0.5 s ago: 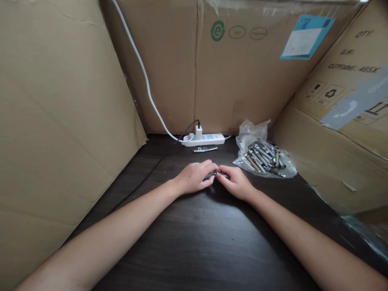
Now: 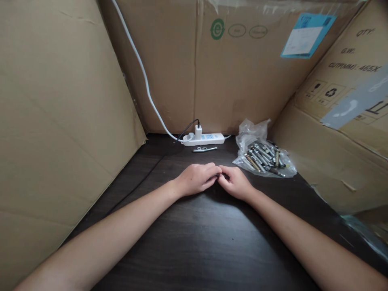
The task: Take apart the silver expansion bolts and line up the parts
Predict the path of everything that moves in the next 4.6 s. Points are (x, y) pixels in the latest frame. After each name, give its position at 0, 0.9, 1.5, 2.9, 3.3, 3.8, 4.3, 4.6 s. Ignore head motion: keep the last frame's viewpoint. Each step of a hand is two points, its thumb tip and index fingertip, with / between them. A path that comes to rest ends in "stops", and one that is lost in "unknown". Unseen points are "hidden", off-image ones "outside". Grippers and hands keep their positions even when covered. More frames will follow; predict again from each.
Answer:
silver bolt sleeve: hidden hidden (222, 173) (222, 172) (220, 170) (217, 174) (213, 168) (213, 166)
left hand: (215, 178)/(219, 176) (210, 173)/(211, 170) (210, 173)/(210, 171) (209, 176)/(210, 174) (212, 175)/(215, 169) (213, 176)/(215, 173) (210, 170)/(211, 168) (208, 168)/(209, 166)
right hand: (219, 177)/(217, 181) (221, 172)/(217, 174) (217, 173)/(215, 173) (220, 173)/(219, 172) (217, 172)/(213, 167) (216, 178)/(212, 170) (221, 170)/(219, 175) (222, 167)/(222, 175)

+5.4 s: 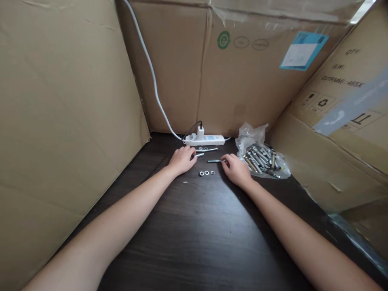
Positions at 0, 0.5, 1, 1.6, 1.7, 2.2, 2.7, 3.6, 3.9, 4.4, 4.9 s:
silver bolt shaft: (215, 162) (210, 150) stops
silver hex nut: (201, 174) (201, 174) (201, 174) (201, 174) (201, 172) (201, 162) (201, 153) stops
silver flat washer: (207, 172) (207, 172) (207, 172) (206, 172) (206, 170) (205, 161) (205, 152) stops
right hand: (224, 162)/(221, 160) (218, 151)/(215, 150) (218, 154)/(215, 151) (207, 184)/(200, 175) (206, 183)/(199, 173) (204, 162)/(199, 156) (216, 160)/(211, 162) (217, 159)/(211, 155) (228, 155)/(222, 153) (250, 163)/(251, 163) (245, 162)/(248, 161)

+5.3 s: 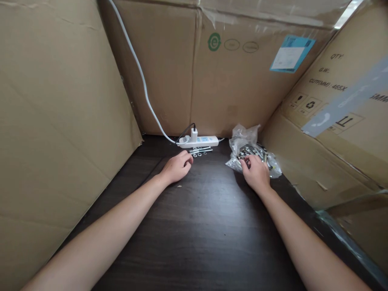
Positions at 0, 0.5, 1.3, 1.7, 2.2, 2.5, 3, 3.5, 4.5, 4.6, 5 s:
brass-tinted bolt shaft: (246, 161) (217, 172) (215, 176) (216, 176) (218, 178) (216, 178) stops
brass-tinted bolt sleeve: (247, 162) (219, 173) (217, 177) (218, 177) (220, 179) (218, 179) stops
brass-tinted hex nut: hidden (211, 169) (210, 174) (210, 174) (211, 176) (211, 176) (210, 175) (209, 175) (208, 176) (207, 176) (201, 177)
left hand: (189, 163)/(192, 165) (206, 173)/(209, 165) (208, 178)/(212, 174) (207, 179)/(212, 174) (211, 180)/(211, 180) (210, 178)/(206, 182) (208, 180)/(212, 177) (209, 178)/(207, 180) (207, 180)/(207, 180) (207, 180)/(205, 179) (204, 180)/(199, 179)
right hand: (242, 161)/(244, 162) (213, 173)/(212, 170) (212, 179)/(209, 173) (213, 180)/(211, 176) (214, 180)/(212, 179) (212, 181)/(211, 180) (213, 179)/(211, 178) stops

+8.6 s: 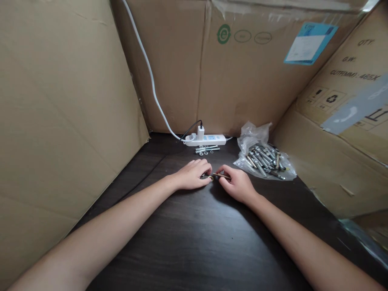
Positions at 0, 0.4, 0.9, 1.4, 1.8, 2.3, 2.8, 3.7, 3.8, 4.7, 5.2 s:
brass-tinted bolt shaft: (221, 175) (219, 173) (218, 173) (221, 176) (220, 175) (217, 162) (213, 154) (216, 152) stops
brass-tinted bolt sleeve: (224, 176) (222, 174) (221, 174) (220, 176) (213, 174) (203, 160) (202, 156) stops
brass-tinted hex nut: hidden hidden hidden hidden hidden (200, 175) (200, 175) (201, 170) (204, 165) (206, 157) (206, 157)
brass-tinted flat washer: hidden hidden hidden hidden hidden (207, 175) (207, 175) (206, 169) (209, 165) (210, 156) (210, 156)
silver expansion bolt: hidden hidden hidden hidden hidden hidden hidden hidden hidden (275, 170) (267, 171)
left hand: (211, 180)/(209, 176) (210, 177)/(212, 175) (210, 178)/(208, 176) (215, 180)/(218, 176) (214, 176)/(213, 175) (198, 160)/(196, 160) (197, 156)/(196, 154) (188, 157)/(190, 148) (188, 157)/(190, 147) (192, 159)/(198, 160) (197, 163)/(201, 167)
right hand: (221, 178)/(218, 176) (222, 177)/(220, 176) (222, 176)/(217, 174) (219, 179)/(216, 174) (216, 177)/(216, 173) (223, 165)/(220, 163) (217, 155)/(213, 154) (211, 180)/(200, 171) (211, 176)/(202, 167) (269, 172)/(267, 167) (262, 170)/(261, 169)

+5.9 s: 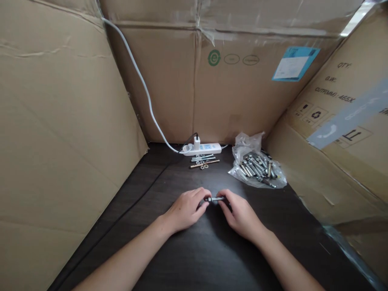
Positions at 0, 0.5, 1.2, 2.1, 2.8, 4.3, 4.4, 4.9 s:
silver expansion bolt: (215, 199) (218, 203) (219, 210) (220, 211) (223, 209) stops
left hand: (207, 204)/(211, 201) (210, 207)/(214, 202) (211, 205)/(207, 214) (212, 206)/(209, 211) (213, 211)/(214, 211) (212, 207)/(213, 206) (213, 212)/(216, 207) (213, 213)/(218, 208)
right hand: (221, 203)/(218, 200) (216, 209)/(211, 203) (214, 214)/(212, 210) (216, 215)/(214, 211) (218, 214)/(217, 209) stops

